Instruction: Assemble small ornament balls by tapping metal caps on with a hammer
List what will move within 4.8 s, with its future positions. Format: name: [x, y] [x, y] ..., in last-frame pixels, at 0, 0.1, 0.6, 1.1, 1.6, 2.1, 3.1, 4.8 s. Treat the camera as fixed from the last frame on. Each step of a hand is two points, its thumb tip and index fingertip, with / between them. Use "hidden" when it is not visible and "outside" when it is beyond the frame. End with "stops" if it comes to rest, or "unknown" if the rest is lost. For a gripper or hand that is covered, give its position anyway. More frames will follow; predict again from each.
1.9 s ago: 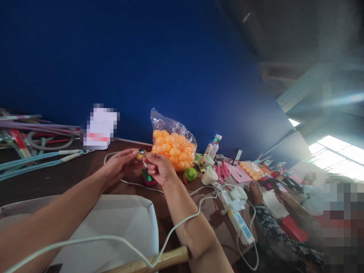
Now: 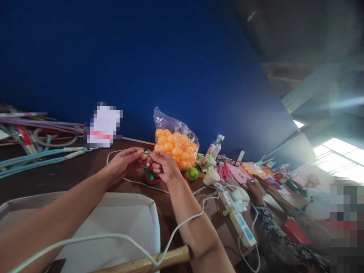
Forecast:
small shiny gold ornament ball: [146, 155] [145, 155] [145, 155] [145, 155] [145, 155] [145, 154] [145, 156] [135, 147]
left hand: [145, 152]/[146, 151] [145, 152]/[146, 151] [145, 152]/[145, 151] [145, 153]/[145, 152] [145, 153]/[145, 152] [145, 152]/[145, 153] [145, 154]/[144, 154] [130, 146]/[134, 146]

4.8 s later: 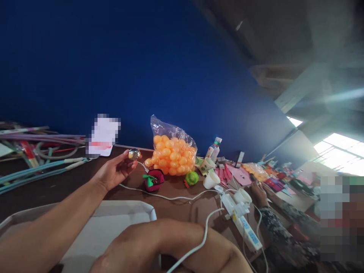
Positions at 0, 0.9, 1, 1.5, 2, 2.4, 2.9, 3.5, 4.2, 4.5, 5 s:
wooden-handled hammer: hidden [151, 203] [151, 204] [149, 204] [150, 206] [148, 207] [148, 206] [151, 205] [148, 208] [146, 209] [114, 247]

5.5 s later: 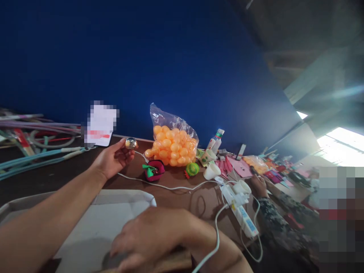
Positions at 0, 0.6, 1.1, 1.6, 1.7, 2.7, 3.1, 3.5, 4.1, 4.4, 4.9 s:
small shiny gold ornament ball: [131, 143] [133, 146] [135, 147] [135, 148] [135, 148] [136, 149] [136, 149] [136, 148] [134, 148] [127, 144] [126, 144]
left hand: [124, 142]/[131, 143] [127, 144]/[132, 145] [129, 145]/[134, 146] [131, 146]/[134, 146] [131, 146]/[134, 146] [132, 146]/[134, 147] [132, 146]/[134, 147] [132, 146]/[135, 146] [129, 145]/[134, 146] [122, 141]/[126, 143] [122, 140]/[125, 143]

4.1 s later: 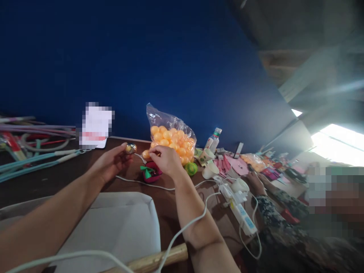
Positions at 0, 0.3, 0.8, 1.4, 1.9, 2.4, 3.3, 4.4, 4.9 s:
small shiny gold ornament ball: [131, 149] [124, 145] [123, 145] [125, 146] [125, 145] [125, 146] [126, 146] [128, 147] [131, 147]
left hand: [126, 146]/[131, 147] [119, 142]/[123, 144] [118, 141]/[122, 144] [120, 142]/[122, 144] [122, 143]/[124, 145] [121, 143]/[125, 145] [121, 143]/[124, 143] [126, 145]/[129, 146] [128, 146]/[130, 145]
right hand: [150, 155]/[148, 155] [134, 161]/[132, 162] [133, 176]/[133, 177] [134, 176]/[134, 176] [134, 178]/[133, 176] [131, 161]/[127, 162] [127, 153]/[132, 151] [128, 147]/[131, 148] [132, 145]/[135, 145]

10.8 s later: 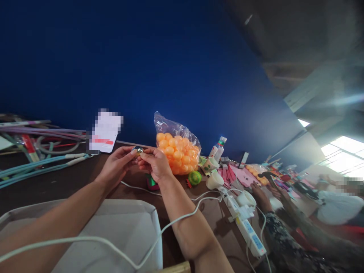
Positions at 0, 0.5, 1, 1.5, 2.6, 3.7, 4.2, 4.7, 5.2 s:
small shiny gold ornament ball: [139, 152] [139, 151] [139, 152] [140, 152] [140, 153] [129, 149] [133, 150] stops
wooden-handled hammer: [173, 268] [173, 268] [173, 268] [173, 268] hidden [125, 239] [155, 188] stops
left hand: [138, 152]/[136, 150] [138, 150]/[136, 150] [138, 150]/[136, 150] [139, 151]/[136, 151] [140, 152]/[138, 152] [128, 147]/[127, 147] [131, 147]/[130, 148] stops
right hand: [138, 152]/[144, 153] [140, 151]/[143, 153] [140, 151]/[145, 154] [139, 152]/[144, 155] [139, 150]/[145, 155] [118, 258]/[117, 252] [145, 173]/[145, 174] [143, 175]/[141, 171] [147, 172]/[143, 173]

